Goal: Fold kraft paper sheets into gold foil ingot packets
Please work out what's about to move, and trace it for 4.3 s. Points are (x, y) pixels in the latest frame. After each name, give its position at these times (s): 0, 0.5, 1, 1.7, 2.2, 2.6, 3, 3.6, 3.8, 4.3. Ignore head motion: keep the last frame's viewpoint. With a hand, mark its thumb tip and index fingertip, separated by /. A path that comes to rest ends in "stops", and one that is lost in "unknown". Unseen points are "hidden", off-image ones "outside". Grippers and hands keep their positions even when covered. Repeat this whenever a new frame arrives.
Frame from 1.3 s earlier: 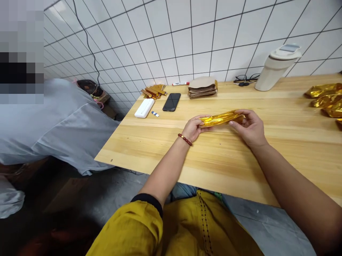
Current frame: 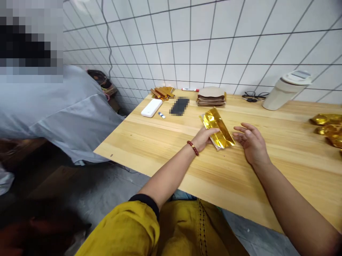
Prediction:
gold foil and kraft paper packet: (218, 129) (227, 145) (238, 125) (224, 131) (222, 139) (225, 144) (226, 153) (225, 152) stops
left hand: (222, 130)/(222, 127) (228, 144)/(229, 140) (223, 131)/(216, 119) (213, 130)/(214, 128) (209, 151)/(216, 134) (210, 152)/(215, 148) (210, 158)/(215, 153) (213, 152)/(216, 144) (210, 148)/(211, 148) (212, 151)/(215, 141)
right hand: (246, 131)/(244, 125) (234, 138)/(236, 135) (246, 130)/(251, 128) (239, 136)/(253, 119) unknown

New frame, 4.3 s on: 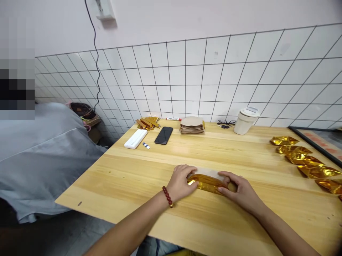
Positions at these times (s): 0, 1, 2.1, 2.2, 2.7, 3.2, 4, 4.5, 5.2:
left hand: (197, 182)/(199, 170) (198, 192)/(206, 188) (206, 196)/(206, 183) (206, 201)/(207, 181) (201, 181)/(202, 176) (196, 181)/(201, 174) (192, 182)/(196, 182) (195, 187)/(199, 183) (216, 205)/(214, 191)
right hand: (219, 186)/(218, 175) (224, 193)/(219, 185) (223, 197)/(213, 182) (222, 193)/(214, 182) (219, 183)/(217, 171) (220, 184)/(217, 176) (223, 186)/(220, 183) (224, 186)/(219, 184) (220, 190)/(217, 178)

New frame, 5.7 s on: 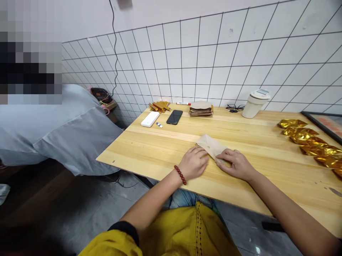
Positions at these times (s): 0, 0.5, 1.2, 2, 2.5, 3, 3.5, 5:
gold foil and kraft paper packet: (212, 148) (214, 148) (217, 145) (216, 138) (217, 142) (219, 142) (218, 144) (215, 141)
left hand: (209, 161)/(210, 157) (205, 148)/(200, 140) unknown
right hand: (219, 162)/(216, 157) (218, 165)/(216, 160) (227, 148)/(226, 147) (226, 152)/(232, 137) (221, 154)/(226, 143) (225, 149)/(229, 146) (225, 153)/(227, 151) (226, 154)/(216, 150)

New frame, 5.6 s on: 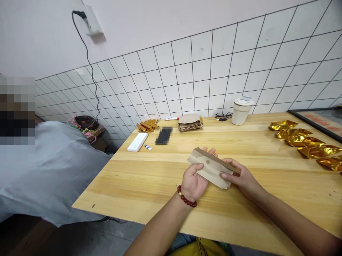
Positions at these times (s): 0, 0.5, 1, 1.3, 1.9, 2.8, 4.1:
gold foil and kraft paper packet: (212, 168) (213, 166) (218, 159) (212, 165) (215, 167) (212, 165) (212, 166)
left hand: (204, 165)/(206, 149) (209, 162)/(209, 154) (206, 164)/(206, 156) (208, 163)/(207, 156) (210, 165)/(215, 158) (204, 159)/(218, 157) (200, 157)/(212, 155)
right hand: (221, 174)/(220, 163) (223, 171)/(222, 166) (226, 166)/(221, 162) (226, 163)/(218, 163) (220, 175)/(221, 165) (222, 177)/(218, 176) (222, 180)/(218, 166)

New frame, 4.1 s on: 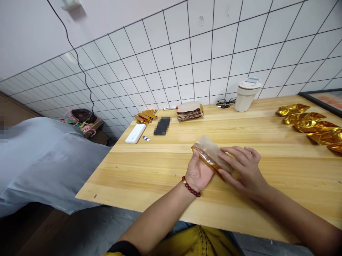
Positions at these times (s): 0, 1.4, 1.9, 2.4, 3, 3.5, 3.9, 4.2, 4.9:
gold foil and kraft paper packet: (212, 156) (215, 151) (217, 152) (220, 153) (218, 162) (221, 162) (219, 163) (220, 163) (217, 165)
left hand: (198, 147)/(212, 144) (208, 153)/(203, 146) (207, 152)/(206, 151) (207, 155)/(207, 151) (206, 165)/(206, 155) (209, 169)/(213, 167) (205, 170)/(211, 168) (205, 171)/(212, 169) (206, 173)/(205, 169)
right hand: (222, 170)/(218, 156) (231, 152)/(231, 151) (230, 152)/(230, 149) (232, 154)/(230, 149) (225, 164)/(220, 152) (231, 164)/(225, 162) (235, 166)/(228, 163) (236, 164)/(232, 165) (230, 167)/(230, 157)

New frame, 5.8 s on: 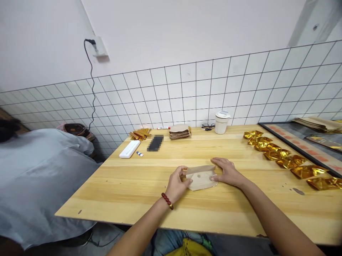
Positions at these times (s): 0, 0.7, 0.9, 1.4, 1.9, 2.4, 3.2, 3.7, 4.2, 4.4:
gold foil and kraft paper packet: (201, 177) (193, 157) (190, 150) (185, 160) (185, 160) (187, 161) (183, 160) stops
right hand: (211, 178)/(210, 160) (201, 155)/(204, 153) (195, 154)/(199, 152) (190, 162)/(193, 160) (192, 164)/(196, 158) (192, 164)/(194, 160) (190, 162)/(190, 164) (188, 163)/(189, 165) (189, 162)/(191, 165) (192, 160)/(194, 165)

